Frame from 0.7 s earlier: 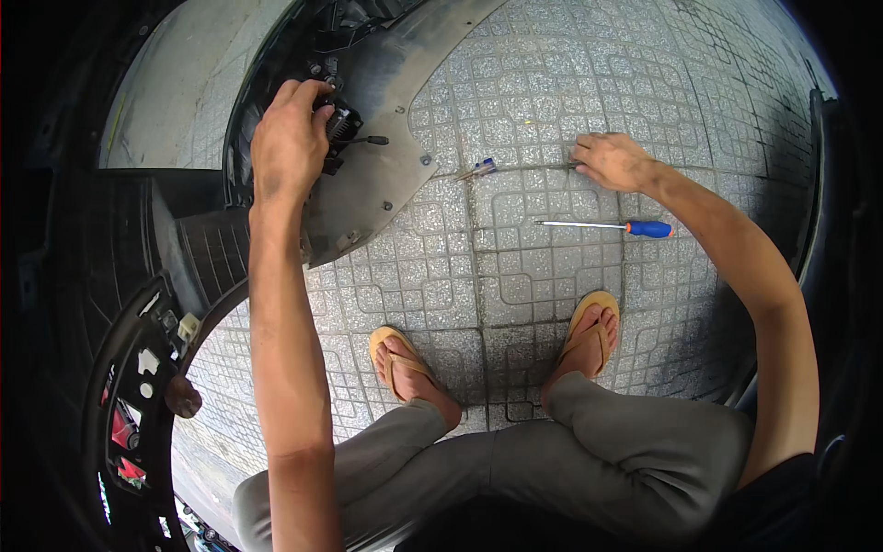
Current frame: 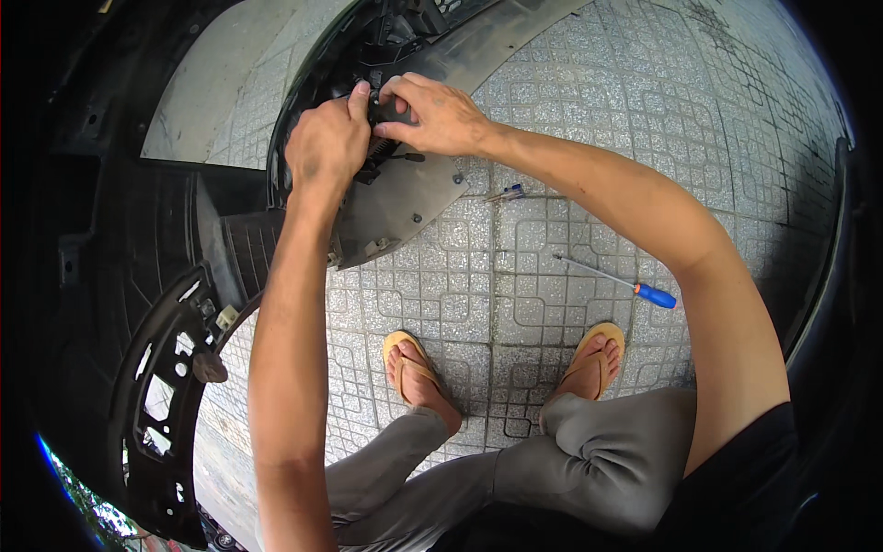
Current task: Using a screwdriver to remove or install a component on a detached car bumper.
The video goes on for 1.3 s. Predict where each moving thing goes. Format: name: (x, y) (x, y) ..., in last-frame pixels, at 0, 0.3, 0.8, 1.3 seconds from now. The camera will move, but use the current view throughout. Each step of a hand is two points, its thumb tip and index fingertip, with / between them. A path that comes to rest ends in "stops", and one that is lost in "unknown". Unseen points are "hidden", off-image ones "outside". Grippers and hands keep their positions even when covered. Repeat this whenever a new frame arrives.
black finned fog light: (382, 119) (343, 119) (350, 118) (350, 117)
left hand: (361, 91)/(344, 123) (391, 158)/(405, 165) (396, 130)/(408, 131) (397, 125)/(407, 129)

